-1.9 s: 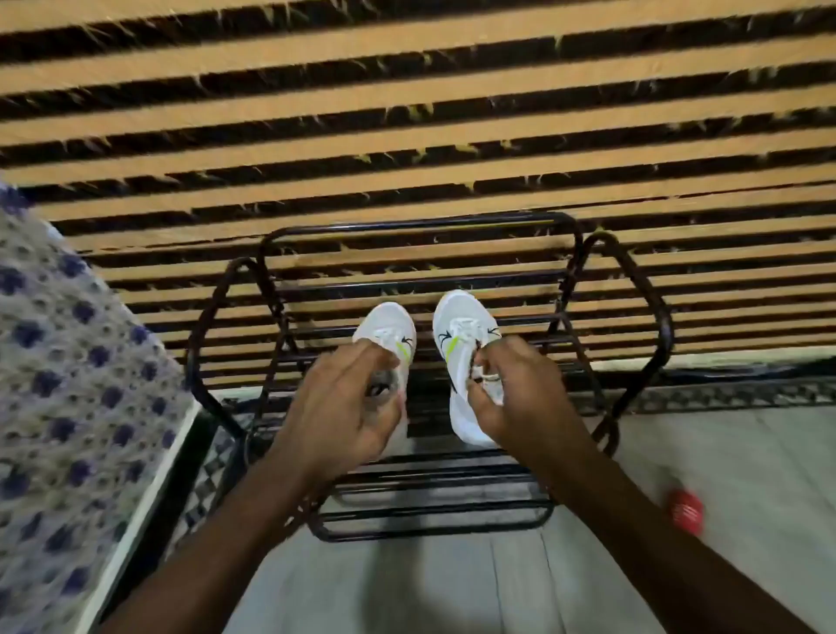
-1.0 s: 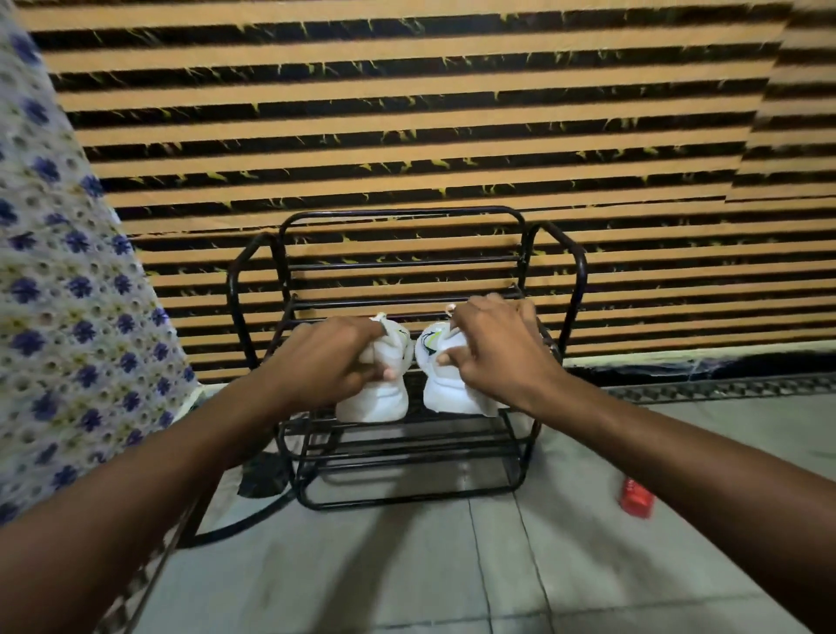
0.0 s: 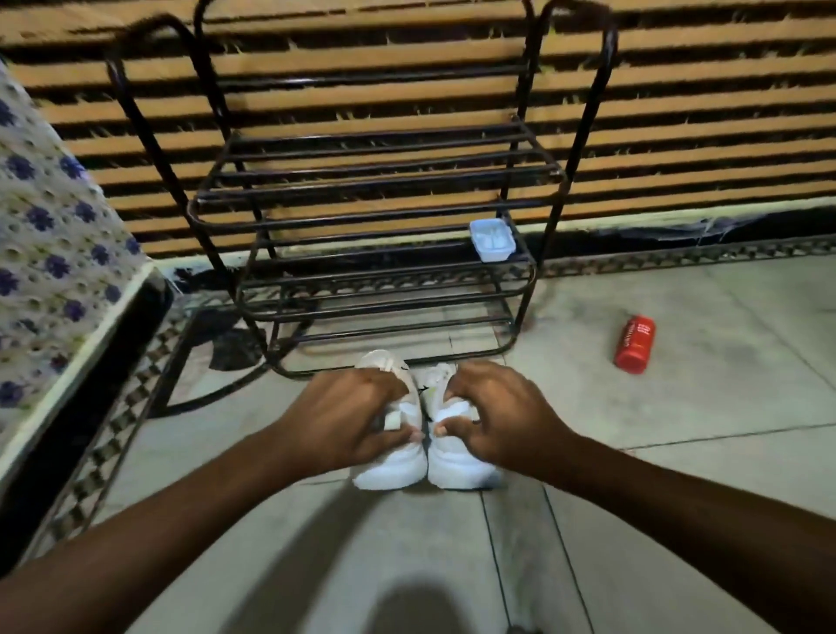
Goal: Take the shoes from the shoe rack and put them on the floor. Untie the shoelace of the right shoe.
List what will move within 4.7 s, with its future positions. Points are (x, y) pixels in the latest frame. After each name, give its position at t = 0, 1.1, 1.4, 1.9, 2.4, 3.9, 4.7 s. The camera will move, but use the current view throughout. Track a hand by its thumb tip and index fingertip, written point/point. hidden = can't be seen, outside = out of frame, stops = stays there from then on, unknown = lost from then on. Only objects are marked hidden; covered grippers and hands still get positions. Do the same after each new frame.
white sneaker (left foot): (389, 422) (393, 441) stops
white shoelace: (441, 380) (457, 406) (463, 414) (472, 414) (465, 420) stops
left hand: (421, 431)/(401, 406) (437, 417)/(438, 415) (455, 416)/(458, 412) (469, 417)/(464, 413) (448, 412)/(451, 406) (462, 403)/(462, 400) (461, 412)/(465, 409)
right hand: (437, 427)/(449, 400) (476, 442)/(481, 424) (476, 430)/(480, 424) stops

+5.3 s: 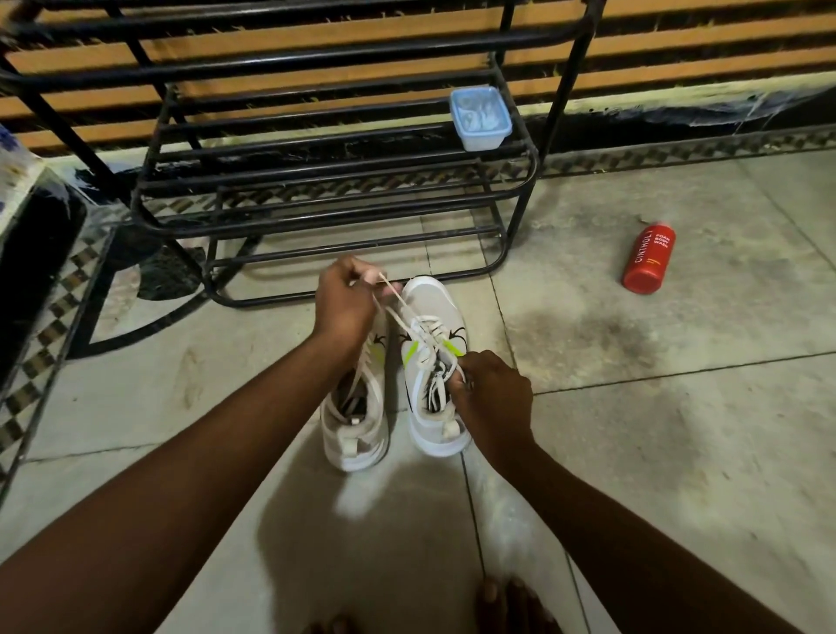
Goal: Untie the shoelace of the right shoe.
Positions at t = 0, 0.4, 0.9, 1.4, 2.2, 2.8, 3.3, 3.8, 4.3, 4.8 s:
white shoelace: (410, 320) (430, 345) (389, 318) (422, 337) (436, 344) (439, 347) (441, 347) (454, 332) (454, 340) (473, 324)
left hand: (365, 277)/(374, 276) (417, 343)/(420, 333) (349, 255)/(353, 261) (390, 360)/(381, 360) (435, 404)/(415, 349) (439, 404)/(418, 344) (440, 403)/(421, 345) stops
right hand: (457, 372)/(461, 367) (457, 376)/(463, 369) (461, 372)/(466, 374) (452, 374)/(452, 342) (453, 339)/(454, 342) (448, 330)/(451, 338) (442, 338)/(452, 339) (464, 319)/(469, 325) (471, 327)/(466, 302) (518, 290)/(521, 290)

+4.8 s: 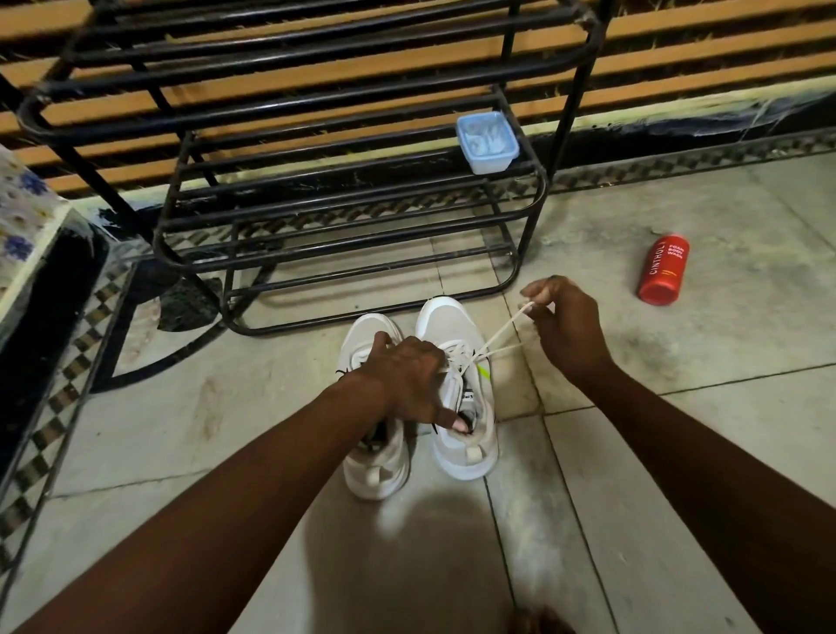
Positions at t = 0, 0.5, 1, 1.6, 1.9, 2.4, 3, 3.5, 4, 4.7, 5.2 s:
white shoelace: (490, 344) (465, 364) (460, 360) (495, 357) (480, 366) (506, 365) (519, 377) (520, 389) (565, 399) (463, 360) (456, 358)
left hand: (467, 426)/(437, 370) (469, 428)/(436, 372) (466, 427)/(436, 370) (467, 427)/(435, 378) (468, 427)/(437, 374) (466, 427)/(439, 372) (470, 398)/(443, 361) (462, 382)/(454, 362) (454, 367)/(451, 361) (440, 350)/(439, 344) (455, 363)/(451, 365)
right hand: (534, 308)/(537, 308) (489, 368)/(490, 365) (486, 345)/(482, 349) (547, 323)/(545, 300) (505, 372)/(478, 356) (568, 357)/(547, 352) (556, 376)/(556, 388) (543, 393)/(537, 394) (486, 393)/(485, 372) (486, 401)/(475, 380) (475, 398)/(478, 392)

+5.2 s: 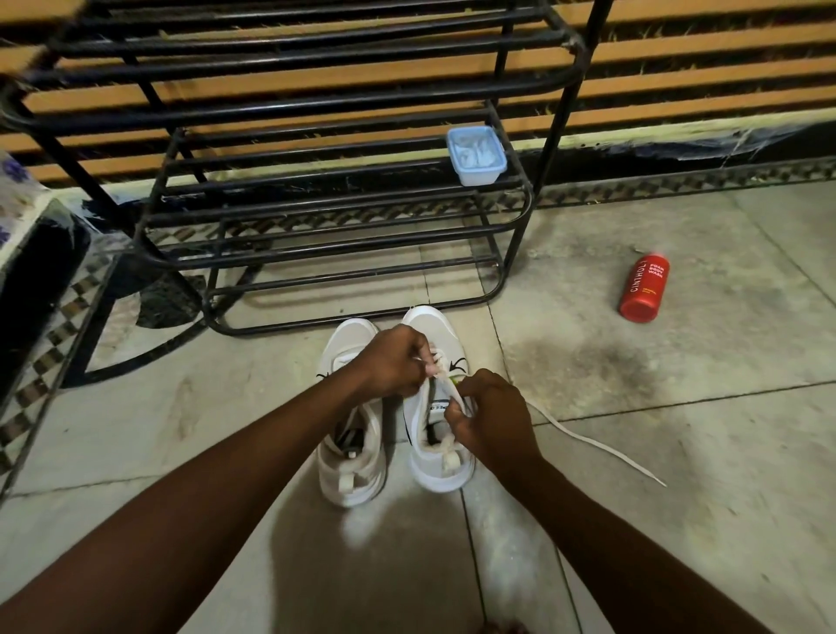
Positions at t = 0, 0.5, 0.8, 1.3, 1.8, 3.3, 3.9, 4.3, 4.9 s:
white shoelace: (438, 366) (443, 371) (409, 347) (432, 366) (429, 362) (430, 366) (444, 357) (441, 359) (440, 364)
left hand: (436, 371)/(432, 373) (444, 369)/(438, 367) (380, 301)/(385, 308) (417, 358)/(423, 347) (419, 343)/(419, 339) (433, 418)/(424, 345) (439, 429)/(418, 363) stops
right hand: (454, 407)/(458, 401) (453, 410)/(458, 402) (452, 408)/(458, 402) (453, 408)/(459, 402) (454, 409)/(459, 403) (446, 400)/(451, 371) (458, 346)/(454, 352) (458, 361)/(449, 356) (450, 361)/(461, 379)

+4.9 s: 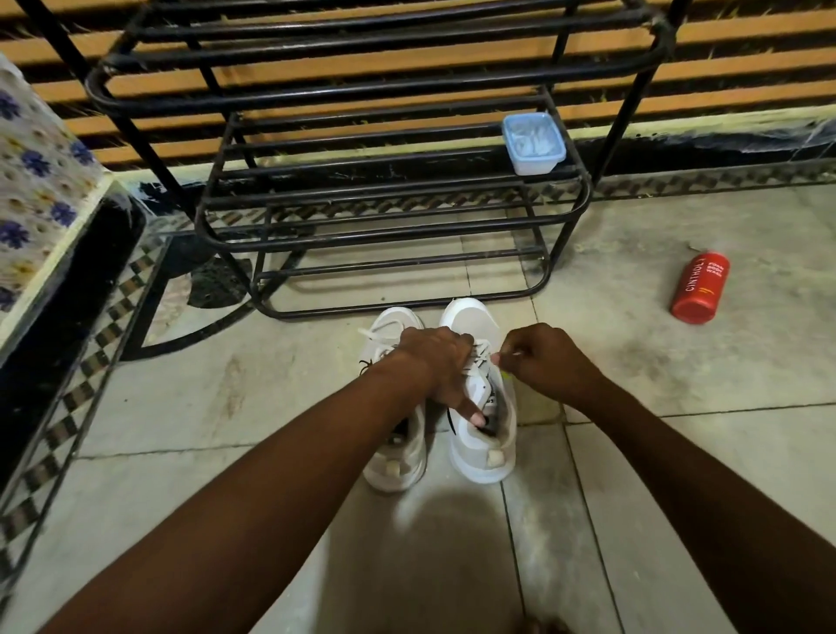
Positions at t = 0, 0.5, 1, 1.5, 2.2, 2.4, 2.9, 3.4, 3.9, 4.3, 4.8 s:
white shoelace: (487, 356) (510, 353) (496, 357) (516, 342) (507, 351) (513, 343) (503, 355) (518, 350) (508, 363) (521, 362) (495, 364)
left hand: (484, 425)/(463, 355) (485, 425)/(468, 338) (483, 425)/(467, 338) (483, 426)/(469, 334) (484, 427)/(469, 331) (484, 427)/(467, 332) (484, 426)/(469, 332) (485, 426)/(465, 334) (487, 427)/(465, 334) (494, 409)/(470, 347) (473, 360)/(475, 353)
right hand: (496, 354)/(508, 373) (534, 333)/(535, 343) (500, 356)/(509, 358) (543, 294)/(534, 316) (527, 300)/(524, 317) (547, 276)/(546, 298) (508, 363)/(511, 343) (572, 326)/(555, 319) (515, 372)/(525, 375) (530, 367)/(531, 360) (498, 405)/(500, 371)

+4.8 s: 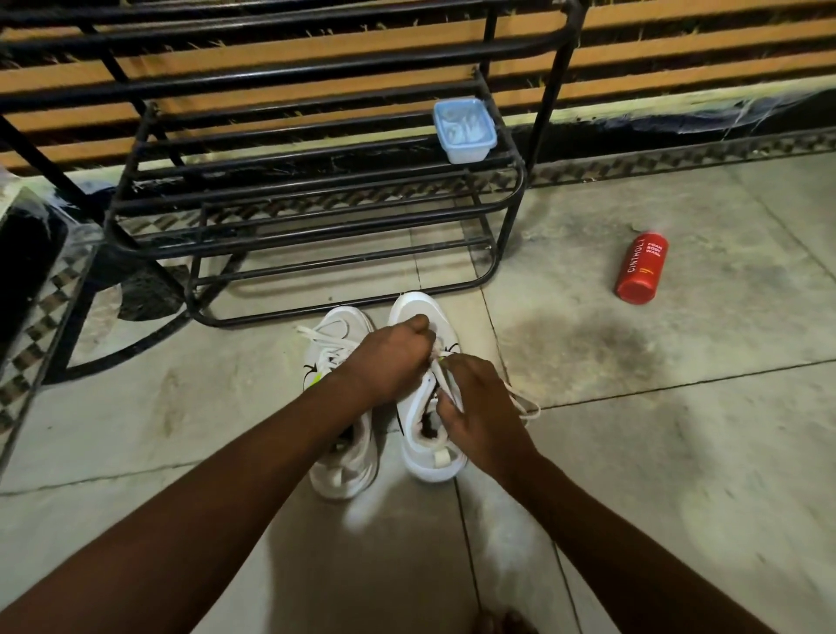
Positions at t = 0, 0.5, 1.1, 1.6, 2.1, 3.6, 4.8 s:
white shoelace: (441, 359) (434, 353) (422, 347) (421, 347) (435, 356) (414, 342) (421, 346)
left hand: (420, 357)/(422, 349) (406, 336)/(408, 323) (394, 342)/(401, 344) (416, 333)/(412, 339) (434, 357)/(420, 357) (395, 308)/(414, 306) (402, 352)/(425, 336)

